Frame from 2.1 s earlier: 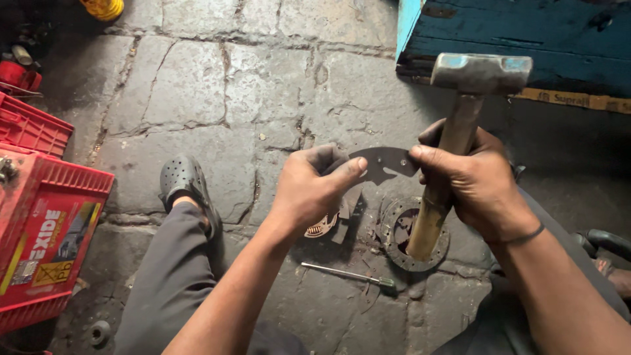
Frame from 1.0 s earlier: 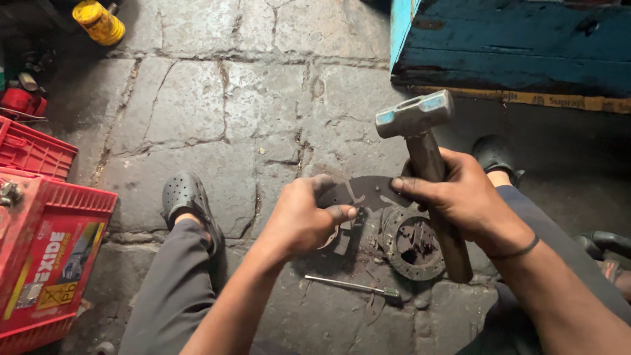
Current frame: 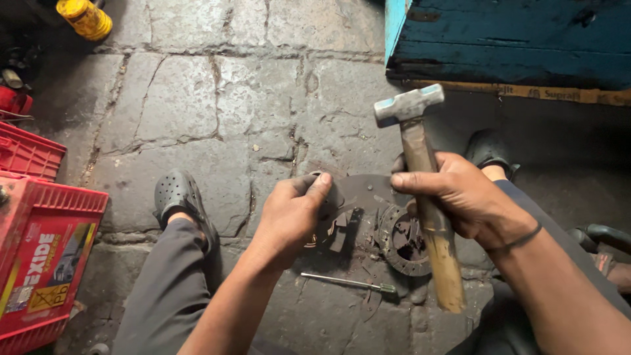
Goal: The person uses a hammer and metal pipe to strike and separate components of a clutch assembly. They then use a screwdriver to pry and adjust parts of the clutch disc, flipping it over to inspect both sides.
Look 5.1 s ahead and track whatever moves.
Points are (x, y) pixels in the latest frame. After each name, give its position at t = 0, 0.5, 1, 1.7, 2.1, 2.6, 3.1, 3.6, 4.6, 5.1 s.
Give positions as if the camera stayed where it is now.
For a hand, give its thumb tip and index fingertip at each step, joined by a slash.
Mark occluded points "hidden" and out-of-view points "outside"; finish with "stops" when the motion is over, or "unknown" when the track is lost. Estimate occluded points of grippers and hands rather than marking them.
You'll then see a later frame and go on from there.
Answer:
hammer with wooden handle: (425, 182) (423, 178) (431, 180) (460, 186) (469, 185) (455, 188) (445, 191) (442, 193) (450, 176) (468, 175)
curved flat metal segment: (359, 189) (367, 198) (321, 159) (330, 182) (297, 189) (257, 256) (278, 232) (277, 235) (273, 252) (273, 252)
rusty clutch disc hub with springs: (315, 240) (315, 240) (315, 240) (315, 240) (315, 240) (315, 240) (315, 240) (304, 201) (390, 117) (369, 141)
left hand: (329, 175)/(339, 196) (336, 184)/(349, 201) (295, 162)/(305, 173) (318, 190)/(321, 193) (295, 195)/(296, 200) (254, 262)/(252, 270) (284, 241)/(282, 243) (292, 229)/(294, 236) (284, 188)/(288, 191) (276, 180)/(275, 183)
right hand: (397, 179)/(397, 172) (403, 192)/(396, 168) (417, 143)/(406, 152) (441, 149)/(434, 156) (446, 144)/(443, 153) (432, 153)/(432, 161) (419, 159)/(416, 169) (417, 161)/(416, 170) (426, 159)/(423, 151) (448, 167)/(436, 147)

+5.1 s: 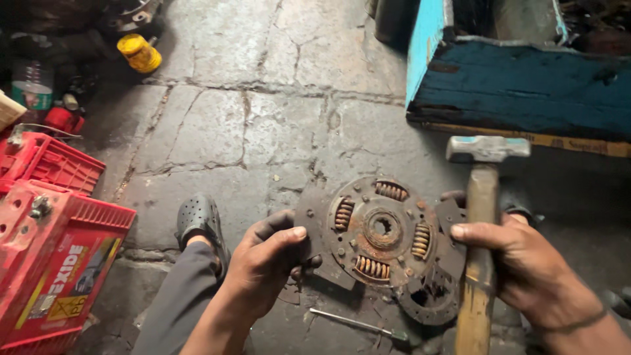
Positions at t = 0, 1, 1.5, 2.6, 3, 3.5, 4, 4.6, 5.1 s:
hammer with wooden handle: (480, 237) (425, 256) (440, 254) (419, 258) (433, 256) (423, 250) (432, 257) (429, 242) (429, 243)
rusty clutch disc hub with springs: (382, 230) (346, 214) (334, 232) (328, 244) (329, 249) (329, 249) (334, 249) (354, 257) (349, 255)
small steel punch: hidden (337, 264) hidden (329, 318) (328, 323) (326, 322) (324, 315) (321, 305) hidden
left hand: (299, 229)/(298, 232) (311, 195)/(363, 223) (280, 203)/(334, 198) (282, 204)/(340, 203) (291, 213)/(344, 213) (279, 207)/(325, 204) (282, 207)/(336, 209) (327, 240)/(364, 246) (362, 272)/(345, 225)
right hand: (460, 228)/(449, 206) (386, 273)/(388, 236) (410, 278)/(415, 254) (397, 276)/(397, 251) (403, 264)/(408, 249) (402, 264)/(405, 251) (402, 263)/(403, 246) (405, 254)/(412, 252) (403, 258)/(411, 250)

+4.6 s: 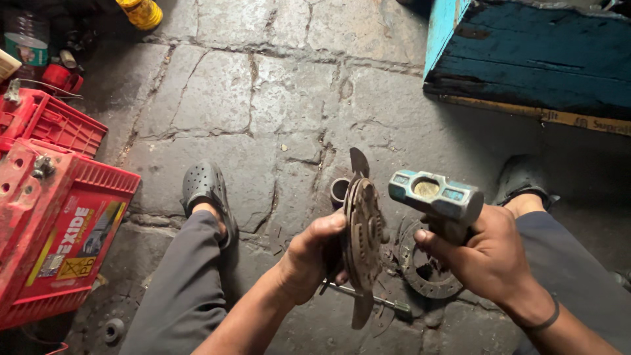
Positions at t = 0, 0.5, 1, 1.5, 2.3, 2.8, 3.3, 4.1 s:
hammer with wooden handle: (446, 222) (445, 223) (459, 241) (442, 229) (453, 241) (454, 218) (456, 220) (435, 231)
rusty clutch disc hub with springs: (363, 235) (356, 232) (354, 238) (361, 245) (352, 238) (348, 236) (352, 241) (342, 231)
left hand: (335, 216)/(374, 223) (372, 252)/(354, 199) (394, 269)/(331, 201) (397, 273)/(346, 217) (392, 268)/(328, 208) (390, 273)/(317, 197) (397, 279)/(326, 202) (285, 183)/(352, 188)
right hand: (418, 234)/(426, 232) (415, 238)/(425, 229) (423, 238)/(435, 223) (432, 223)/(442, 211) (418, 220)/(436, 208) (425, 228)/(431, 214) (423, 237)/(429, 220) (414, 248)/(412, 242)

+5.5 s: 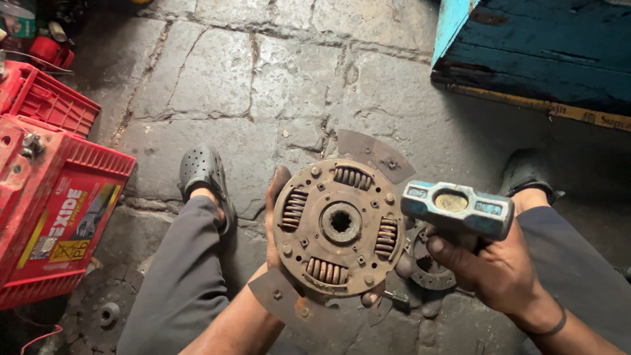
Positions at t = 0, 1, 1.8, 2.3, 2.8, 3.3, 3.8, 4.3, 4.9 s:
hammer with wooden handle: (459, 235) (470, 225) (456, 230) (455, 232) (445, 230) (467, 236) (473, 244) (473, 246) (473, 251)
rusty clutch disc hub with springs: (340, 224) (341, 216) (324, 198) (333, 203) (359, 204) (382, 191) (389, 189) stops
small steel punch: hidden hidden (336, 271) (337, 255) (344, 254) (350, 272) (342, 277) hidden hidden
left hand: (300, 174)/(371, 183) (276, 170)/(361, 172) (252, 177)/(344, 183) (274, 171)/(359, 206) (307, 172)/(365, 208) (373, 189)/(360, 200) (363, 190)/(370, 211) (357, 198)/(362, 220) (355, 200)/(360, 226)
right hand: (437, 246)/(433, 226) (451, 230)/(443, 222) (436, 235)/(427, 228) (434, 235)/(428, 234) (427, 248)/(413, 215) (442, 237)/(434, 202) (461, 224)/(424, 196) (461, 224)/(423, 203) (466, 215)/(429, 204)

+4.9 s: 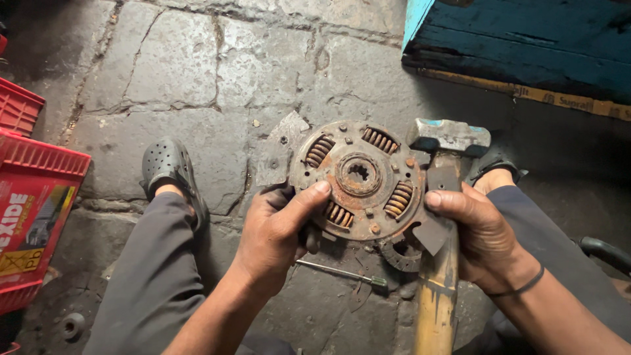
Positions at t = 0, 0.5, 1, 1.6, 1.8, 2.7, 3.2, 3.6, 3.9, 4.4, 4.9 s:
hammer with wooden handle: (442, 232) (442, 237) (433, 237) (456, 233) (465, 232) hidden hidden (432, 227) (432, 220) (420, 223) (407, 222)
rusty clutch disc hub with springs: (359, 177) (359, 174) (353, 169) (296, 198) (273, 249) (81, 82) outside outside (56, 340) stops
small steel punch: hidden hidden hidden hidden hidden hidden hidden hidden outside (198, 342) (180, 337)
left hand: (320, 187)/(327, 214) (319, 192)/(328, 210) (308, 186)/(320, 197) (287, 210)/(288, 215) (276, 255)/(274, 259) outside outside outside (81, 342)/(93, 340) (165, 321)/(175, 323) outside
right hand: (434, 196)/(398, 187) (436, 190)/(407, 192) (426, 188)/(406, 188) (447, 168)/(447, 173) (453, 166)/(452, 171) unknown

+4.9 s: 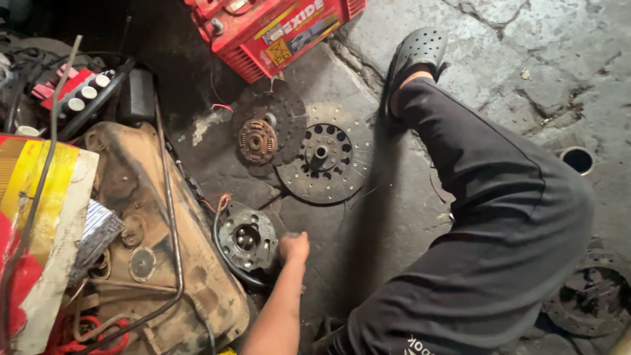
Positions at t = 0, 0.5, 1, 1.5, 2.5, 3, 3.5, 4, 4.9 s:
hammer with wooden handle: outside (630, 312) (535, 330) (470, 332) hidden hidden hidden hidden (506, 315)
curved flat metal segment: (441, 187) (441, 187) (441, 187) (441, 187) (455, 177) (388, 175) (333, 173) (323, 165) hidden
small steel punch: (327, 212) (336, 194) (350, 166) (591, 148) hidden hidden hidden hidden hidden
left hand: (305, 233)/(300, 239) (324, 232)/(315, 236) (358, 126)/(352, 126) outside outside outside outside/(615, 125) outside/(604, 123) outside
right hand: (618, 246)/(613, 254) (627, 264)/(618, 272) (522, 315)/(532, 305) (460, 315)/(462, 314) (443, 191)/(452, 186) (419, 192)/(433, 192) (416, 184)/(428, 190) (417, 179)/(425, 191) outside/(605, 218)

